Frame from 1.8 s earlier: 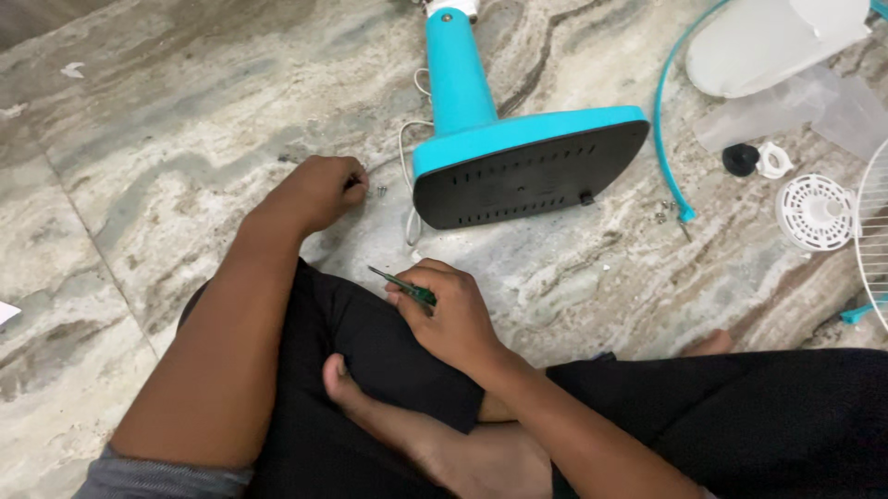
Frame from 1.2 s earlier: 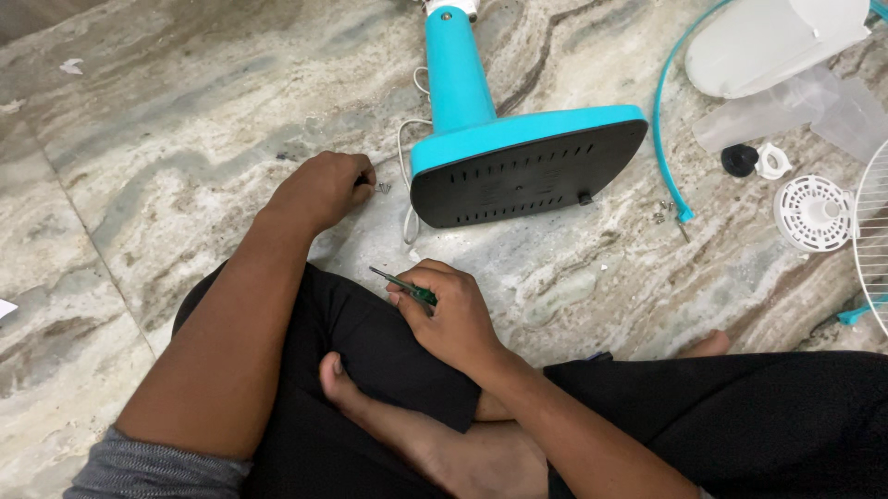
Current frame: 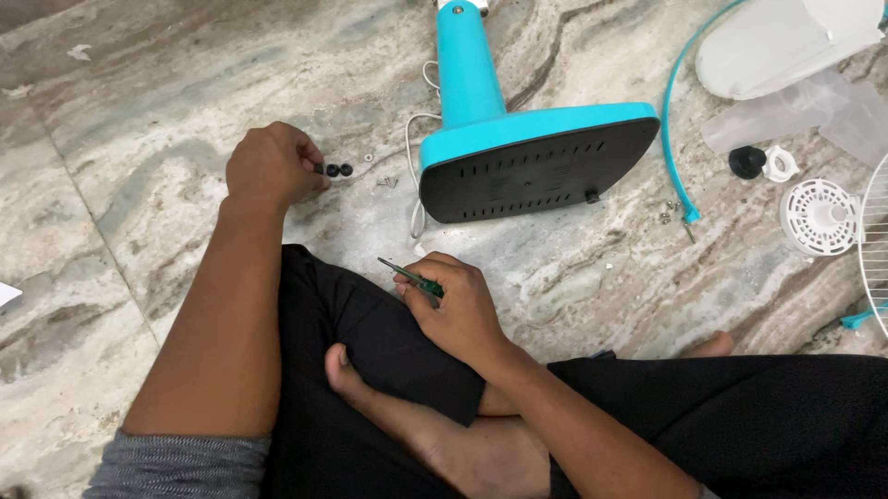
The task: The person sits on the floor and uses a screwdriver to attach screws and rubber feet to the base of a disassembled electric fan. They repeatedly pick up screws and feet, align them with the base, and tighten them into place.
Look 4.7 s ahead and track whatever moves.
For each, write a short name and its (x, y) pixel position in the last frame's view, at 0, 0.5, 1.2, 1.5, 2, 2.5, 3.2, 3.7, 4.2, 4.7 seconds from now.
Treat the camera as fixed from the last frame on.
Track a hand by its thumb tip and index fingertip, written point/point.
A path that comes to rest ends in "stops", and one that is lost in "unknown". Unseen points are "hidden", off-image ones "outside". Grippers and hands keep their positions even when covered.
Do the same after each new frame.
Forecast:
green screwdriver: (415, 279) (416, 275) (323, 129) (364, 127) (375, 125) (374, 122) (347, 142) (338, 144) (337, 137) (333, 143)
black rubber foot: (346, 169) (346, 169) (346, 169) (346, 169) hidden hidden (346, 170) (339, 176) (328, 181) (328, 181)
left hand: (318, 185)/(316, 169) (314, 184)/(312, 162) (322, 184)/(314, 167) (344, 180)/(338, 159) (353, 170)/(358, 150) (354, 167)/(358, 153) (331, 165)/(326, 154) (315, 160)/(317, 159) (313, 151)/(308, 153) (305, 146)/(311, 158)
right hand: (402, 287)/(400, 280) (402, 287)/(400, 279) (345, 157)/(346, 154) (381, 137)/(389, 129) (376, 146)/(387, 140) (376, 139)/(386, 138) (355, 162)/(365, 150) (346, 170)/(354, 166) (344, 153)/(356, 143) (339, 167)/(342, 157)

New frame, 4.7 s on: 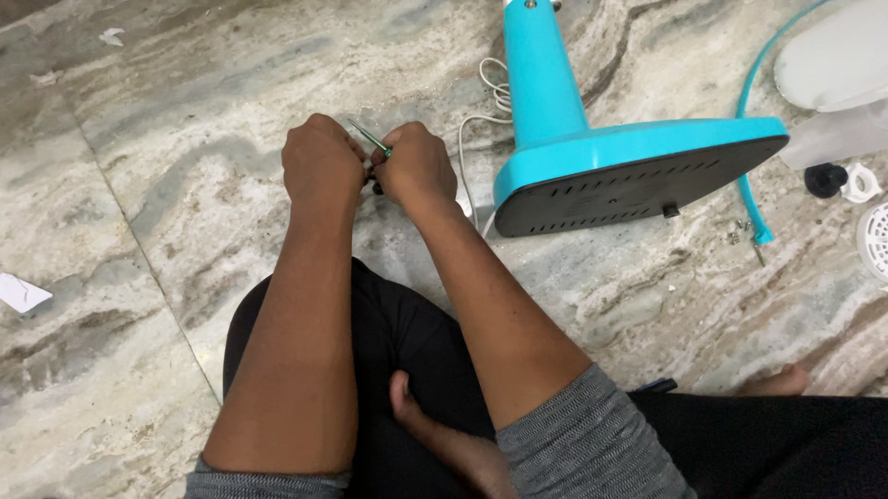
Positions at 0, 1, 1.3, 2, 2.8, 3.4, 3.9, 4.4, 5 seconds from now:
green screwdriver: (375, 141) (383, 132) (390, 170) (664, 267) (654, 254) (650, 248) (651, 245) (650, 246) (658, 251)
turquoise fan stand with black base: (610, 151) (610, 151) (610, 151) (626, 161) (546, 133) (553, 122) (560, 125) (561, 127) (565, 130)
left hand: (345, 144)/(350, 156) (344, 152)/(347, 148) (364, 155)/(368, 144) (560, 206)/(547, 197) (708, 187)/(698, 167) (707, 180)/(693, 175) (704, 187)/(696, 180) (707, 190)/(694, 188) (711, 192)/(698, 188)
right hand: (381, 168)/(384, 156) (388, 166)/(391, 159) (382, 188)/(394, 188) (667, 295)/(670, 269) (649, 269)/(650, 273) (645, 271)/(648, 273) (644, 270)/(649, 274) (649, 263)/(647, 272) (660, 266)/(646, 283)

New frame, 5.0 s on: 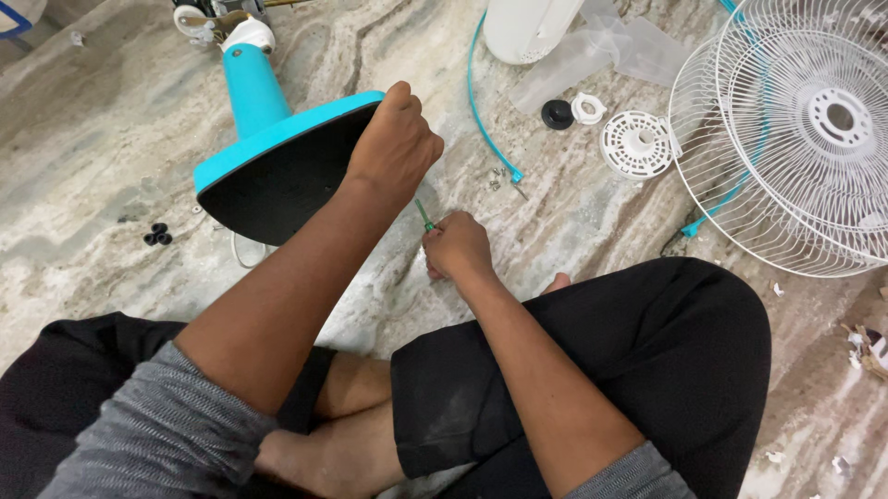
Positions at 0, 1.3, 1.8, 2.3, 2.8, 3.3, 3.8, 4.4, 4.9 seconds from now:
green screwdriver: (425, 218) (421, 214) (419, 215) (416, 216) (417, 211) (403, 213) (370, 249) (356, 257) (363, 242)
turquoise fan stand with black base: (284, 147) (282, 144) (283, 145) (282, 145) (283, 146) (259, 155) (179, 127) (191, 145) (189, 144)
black rubber foot: (400, 183) (400, 183) (400, 183) (400, 183) (400, 183) (383, 187) (332, 202) (342, 207) (341, 207)
left hand: (412, 155)/(406, 156) (408, 155)/(403, 158) (409, 155)/(404, 157) (411, 155)/(405, 157) (382, 201)/(394, 202) (330, 185)/(387, 176) (290, 184)/(346, 186) (307, 194)/(347, 196) (311, 190)/(341, 214)
right hand: (430, 229)/(429, 247) (425, 230)/(423, 242) (419, 228)/(420, 240) (412, 233)/(428, 233) (420, 234)/(431, 233) (407, 233)/(419, 228) (372, 263)/(379, 247) (356, 261)/(366, 284) (360, 243)/(363, 239)

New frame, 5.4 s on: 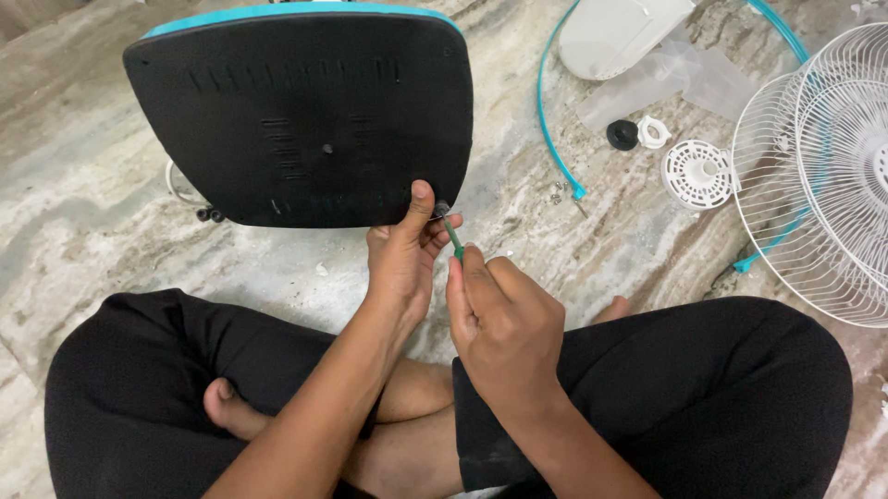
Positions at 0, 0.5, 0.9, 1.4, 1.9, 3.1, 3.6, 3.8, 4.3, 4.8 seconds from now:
green screwdriver: (457, 245) (454, 236) (450, 233) (458, 247) (454, 237) (461, 245) (456, 239) (455, 238) (462, 264) (450, 238)
left hand: (421, 186)/(426, 206) (426, 190)/(434, 219) (424, 191)/(431, 218) (424, 186)/(427, 216) (428, 189)/(436, 220) (426, 190)/(434, 219) (428, 189)/(434, 220) (425, 189)/(432, 216) (422, 186)/(438, 222) (428, 189)/(439, 222)
right hand: (451, 267)/(462, 247) (443, 257)/(460, 242) (447, 260)/(452, 244) (447, 257)/(461, 224) (453, 269)/(451, 252) (445, 257)/(462, 234) (457, 259)/(459, 254) (462, 263)/(457, 251) (446, 257)/(464, 244) (454, 271)/(450, 251)

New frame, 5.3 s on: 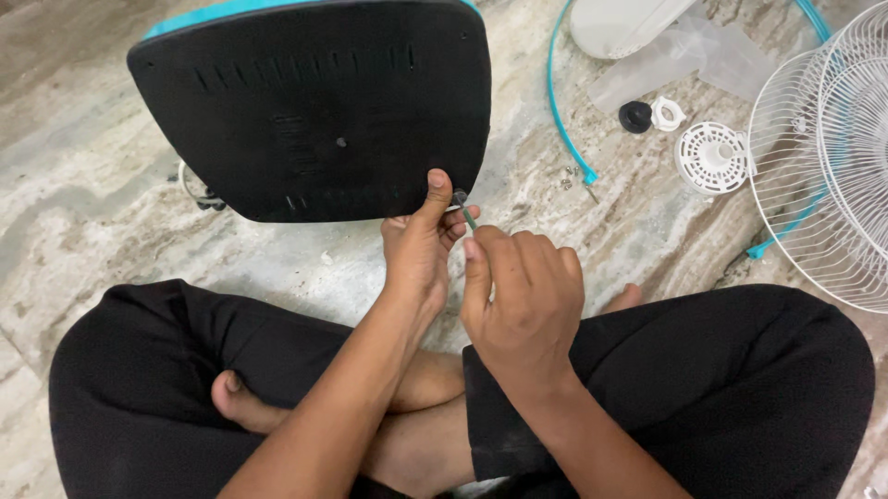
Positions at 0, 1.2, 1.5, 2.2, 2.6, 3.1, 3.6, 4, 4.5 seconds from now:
green screwdriver: (470, 222) (471, 224) (471, 230) (474, 224) (476, 224) (539, 200) (519, 216) (517, 214) (517, 207)
turquoise fan stand with black base: (318, 108) (321, 107) (319, 109) (321, 109) (321, 110) (326, 117) (355, 134) (350, 148) (361, 161)
black rubber foot: (459, 197) (461, 197) (460, 198) (464, 196) (463, 194) (466, 198) (476, 208) hidden hidden
left hand: (438, 172)/(448, 204) (442, 173)/(454, 208) (440, 173)/(450, 207) (443, 171)/(455, 207) (442, 173)/(458, 206) (447, 176)/(455, 208) (464, 190)/(469, 202) (460, 199)/(466, 204) (465, 204)/(479, 227)
right hand: (465, 242)/(477, 232) (467, 256)/(470, 242) (462, 251)/(475, 238) (469, 257)/(468, 240) (483, 261)/(471, 240) (545, 203)/(549, 198) (480, 205)/(490, 201) (478, 207)/(492, 201) (480, 212)/(496, 202)

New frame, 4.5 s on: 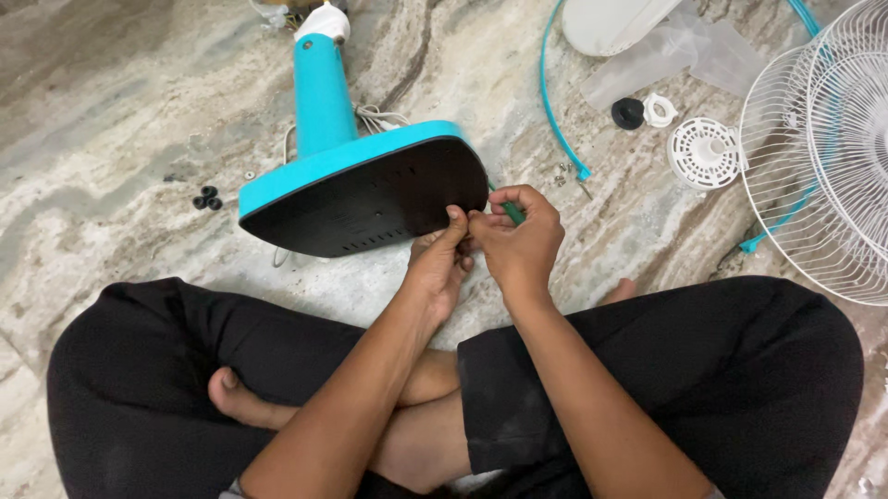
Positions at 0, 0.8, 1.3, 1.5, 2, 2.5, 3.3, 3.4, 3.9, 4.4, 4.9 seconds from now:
green screwdriver: (509, 208) (519, 207) (534, 204) (535, 209) (466, 242) (444, 247) (454, 253) stops
turquoise fan stand with black base: (355, 164) (365, 168) (432, 137) (459, 117) (448, 118) stops
black rubber foot: hidden (499, 218) (509, 215) (508, 217) (445, 255) (425, 259) stops
left hand: (458, 205)/(473, 228) (296, 221)/(232, 215) (390, 200)/(342, 159) (421, 191)/(380, 144) (379, 265)/(385, 249) (409, 264)/(413, 259) (411, 255)/(416, 261) stops
right hand: (473, 213)/(489, 203) (500, 213)/(510, 200) (517, 203)/(532, 196) (517, 204)/(533, 198) (454, 245)/(463, 232) (432, 252)/(443, 241) (426, 263)/(427, 246) (424, 264)/(427, 247) (420, 265)/(423, 250) stops

